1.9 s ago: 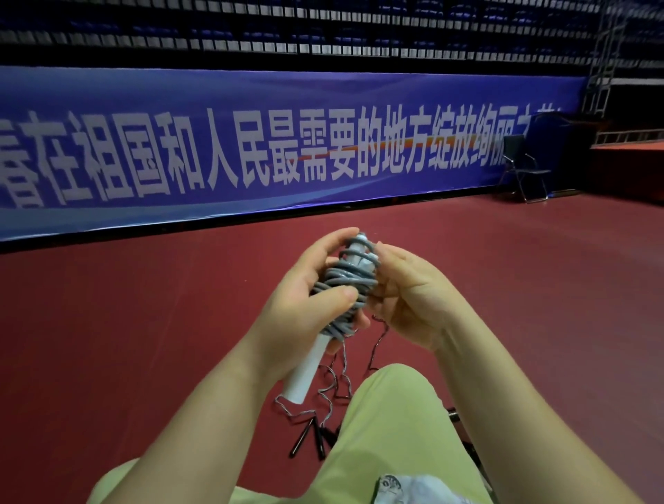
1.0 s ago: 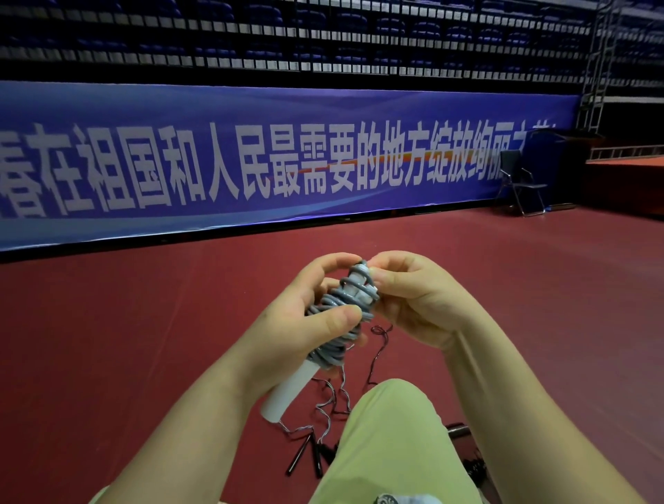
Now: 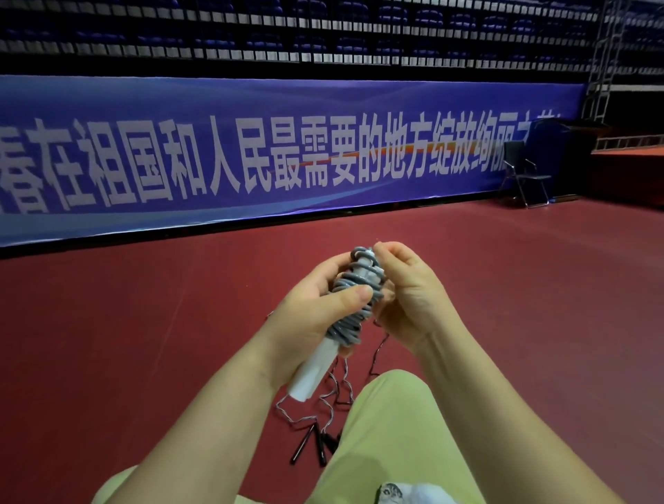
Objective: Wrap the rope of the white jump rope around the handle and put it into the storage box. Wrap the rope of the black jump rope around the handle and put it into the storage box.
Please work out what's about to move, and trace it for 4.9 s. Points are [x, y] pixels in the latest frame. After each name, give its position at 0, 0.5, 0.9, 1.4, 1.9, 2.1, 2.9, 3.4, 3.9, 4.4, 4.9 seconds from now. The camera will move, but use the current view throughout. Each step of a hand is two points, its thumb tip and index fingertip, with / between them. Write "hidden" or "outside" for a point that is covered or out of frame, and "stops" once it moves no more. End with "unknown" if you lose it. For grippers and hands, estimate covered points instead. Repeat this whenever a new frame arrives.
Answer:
white-handled jump rope with gray cord: [342, 315] [353, 316] [408, 332] [445, 379] [495, 461] [494, 489] hidden hidden hidden hidden hidden
black-handled jump rope with gray cord: [312, 441] [312, 441] [312, 441] [312, 441] [312, 441] [312, 441] [312, 441] [312, 441] [289, 411] [263, 366] [254, 356]
left hand: [378, 297]/[379, 257] [372, 296]/[380, 274] [435, 322]/[431, 305] [462, 360]/[452, 363] [456, 381]/[449, 399] [453, 391]/[451, 404] [296, 346]/[296, 349] [280, 420]/[283, 422] [275, 391]/[277, 398] [275, 367]/[273, 367] [268, 343]/[270, 344]
right hand: [369, 247]/[368, 254] [375, 270]/[373, 276] [415, 298]/[416, 299] [472, 366]/[461, 368] [494, 445]/[490, 456] [491, 466]/[504, 496] [318, 340]/[318, 343] [301, 416]/[309, 409] [288, 391]/[293, 395] [268, 328]/[268, 335] [258, 323]/[268, 337]

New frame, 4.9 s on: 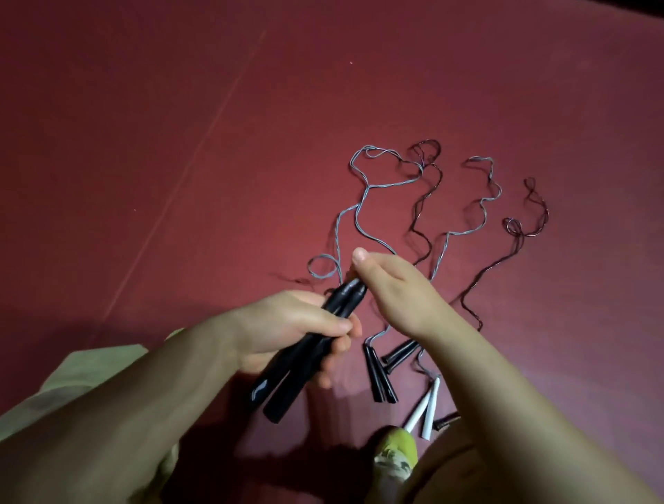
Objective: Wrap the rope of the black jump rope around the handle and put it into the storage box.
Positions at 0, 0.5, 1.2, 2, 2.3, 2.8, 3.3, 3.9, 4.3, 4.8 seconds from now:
black-handled jump rope with gray cord: [314, 341] [281, 292] [267, 295] [284, 298] [280, 291] [288, 296] [307, 297] [287, 276] [315, 293] [328, 301]
left hand: [358, 332]/[359, 333] [325, 257]/[334, 250] [304, 314]/[307, 295] [326, 286]/[331, 268] [323, 270]/[325, 252] [329, 283]/[335, 263] [328, 265]/[332, 291] [302, 248]/[299, 281] [317, 293]/[296, 314] [350, 280]/[341, 314]
right hand: [351, 246]/[361, 296] [353, 241]/[325, 291] [299, 290]/[312, 298] [331, 263]/[316, 265] [333, 257]/[319, 286] [325, 265]/[325, 292] [334, 257]/[357, 289] [314, 273]/[324, 298] [331, 295]/[329, 297] [336, 252]/[338, 274]

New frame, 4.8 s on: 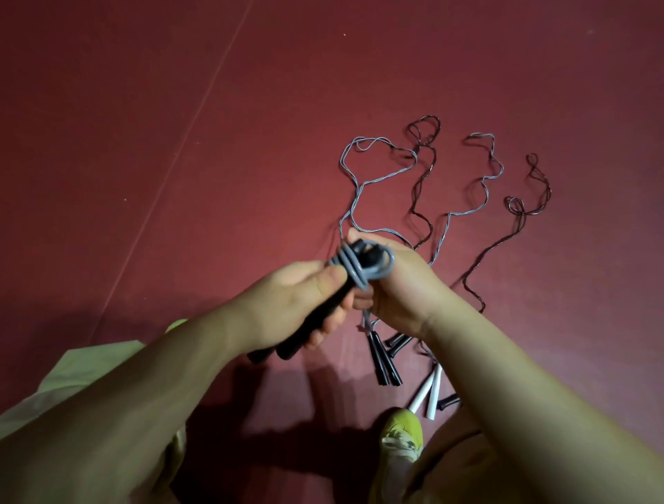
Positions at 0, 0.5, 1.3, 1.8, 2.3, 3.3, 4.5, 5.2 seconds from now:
black-handled jump rope with gray cord: [334, 289] [320, 273] [330, 285] [335, 276] [337, 256] [346, 267] [343, 266] [350, 271]
left hand: [357, 267]/[348, 303] [326, 250]/[344, 292] [357, 304]/[330, 292] [333, 252]/[347, 310] [330, 261]/[318, 293] [340, 274]/[356, 318] [337, 271]/[323, 309] [347, 285]/[373, 291]
right hand: [340, 238]/[344, 260] [355, 232]/[352, 264] [346, 246]/[356, 269] [356, 232]/[348, 254] [349, 243]/[352, 269] [366, 237]/[357, 247] [341, 227]/[359, 269] [367, 221]/[340, 250]

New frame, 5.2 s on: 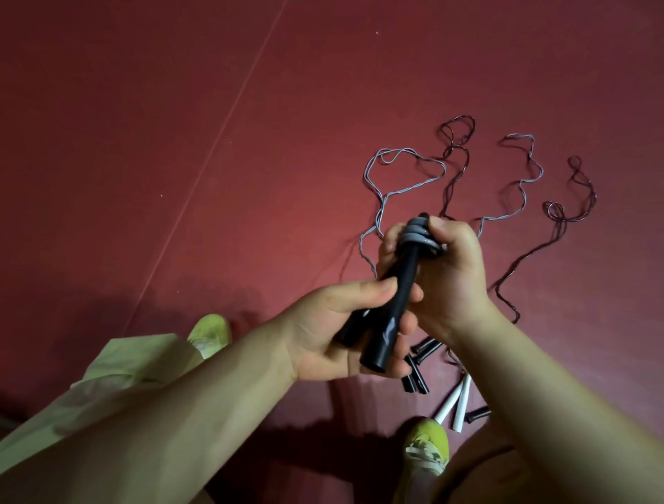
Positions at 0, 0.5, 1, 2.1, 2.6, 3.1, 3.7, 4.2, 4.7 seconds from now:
black-handled jump rope with gray cord: [400, 279] [366, 276] [370, 280] [369, 280] [393, 280] [376, 283] [368, 275] [390, 278] [370, 275]
left hand: [404, 295]/[425, 301] [376, 296]/[374, 295] [390, 300]/[372, 301] [376, 306]/[337, 301] [361, 237]/[432, 328] [378, 257]/[389, 322] [375, 283]/[332, 300] [384, 259]/[416, 334] [366, 247]/[379, 312]
right hand: [421, 226]/[386, 255] [390, 232]/[391, 279] [389, 222]/[397, 264] [370, 244]/[379, 279] [428, 248]/[377, 252] [389, 237]/[371, 272] [374, 237]/[373, 285] [411, 234]/[387, 260] [393, 230]/[386, 269]

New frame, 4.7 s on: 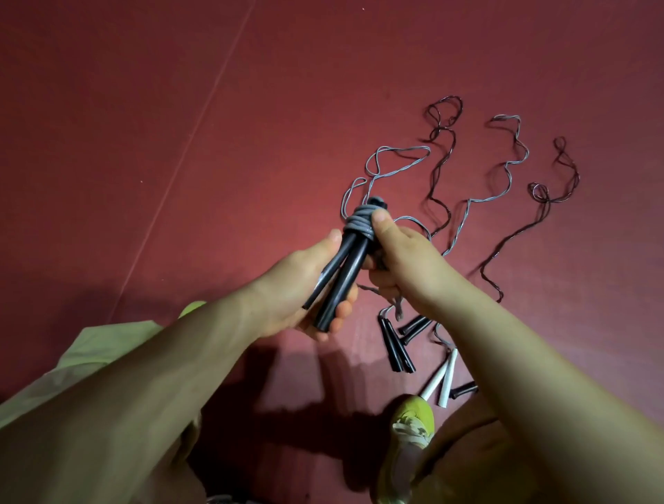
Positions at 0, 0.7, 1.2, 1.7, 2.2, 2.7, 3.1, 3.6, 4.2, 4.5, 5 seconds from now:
black-handled jump rope with gray cord: [350, 255] [353, 265] [352, 264] [351, 262] [353, 256] [376, 256] [359, 256] [361, 261] [371, 246] [371, 234] [360, 249]
left hand: [345, 227]/[359, 292] [365, 288]/[323, 298] unknown
right hand: [372, 209]/[366, 248] [357, 232]/[372, 276] unknown

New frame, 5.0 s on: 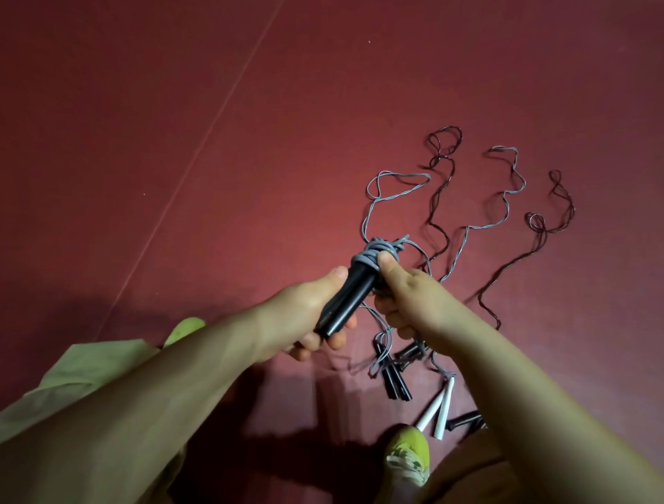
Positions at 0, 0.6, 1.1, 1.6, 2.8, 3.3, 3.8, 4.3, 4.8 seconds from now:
black-handled jump rope with gray cord: [362, 275] [374, 279] [370, 270] [359, 280] [360, 283] [373, 280] [360, 287] [361, 284] [365, 293]
left hand: [345, 265]/[356, 324] [377, 316]/[353, 318] [348, 260]/[382, 321] [348, 260]/[351, 322] [367, 305]/[358, 320] [371, 307]/[363, 321] [354, 275]/[355, 325] [359, 287]/[347, 330] [373, 315]/[329, 330]
right hand: [377, 250]/[383, 289] [371, 255]/[387, 280] [373, 241]/[375, 290] [365, 253]/[373, 298] [370, 247]/[363, 296] [364, 243]/[374, 284] [367, 252]/[370, 301] [365, 256]/[360, 317] [352, 258]/[379, 310]

